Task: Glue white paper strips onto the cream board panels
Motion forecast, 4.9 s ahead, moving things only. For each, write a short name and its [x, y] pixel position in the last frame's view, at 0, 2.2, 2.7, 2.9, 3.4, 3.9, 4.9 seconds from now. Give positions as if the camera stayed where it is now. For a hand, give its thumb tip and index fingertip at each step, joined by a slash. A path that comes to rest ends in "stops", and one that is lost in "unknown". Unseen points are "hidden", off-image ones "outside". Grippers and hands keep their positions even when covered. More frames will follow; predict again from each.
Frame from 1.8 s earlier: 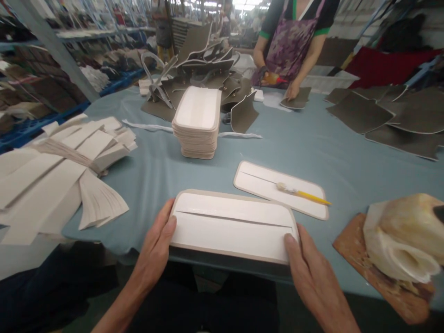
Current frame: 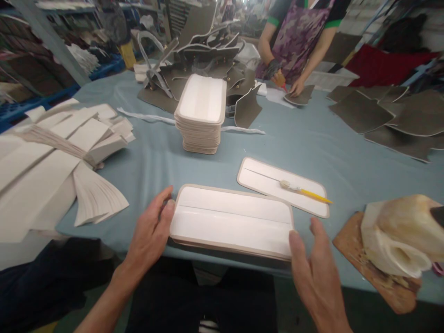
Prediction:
white paper strip: hidden outside [5, 208] outside outside outside outside
left hand: [173, 201]/[172, 189] [31, 244]/[40, 253] outside/[5, 260] outside/[2, 269] outside outside/[6, 257] outside/[23, 257]

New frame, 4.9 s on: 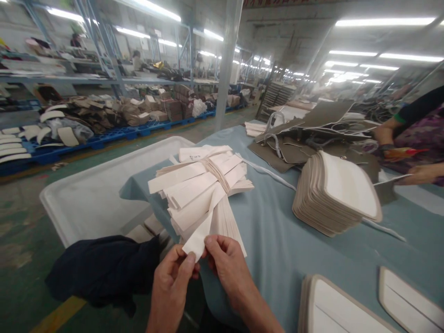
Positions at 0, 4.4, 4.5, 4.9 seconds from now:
white paper strip: [203, 229] hidden outside outside

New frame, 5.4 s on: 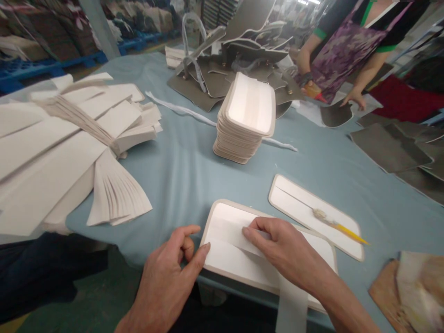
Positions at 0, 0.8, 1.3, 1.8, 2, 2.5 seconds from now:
left hand: [203, 242]/[197, 233] [201, 243]/[199, 231] [213, 231]/[208, 227] [217, 225]/[211, 223] [214, 221]/[209, 225] [211, 218]/[207, 218]

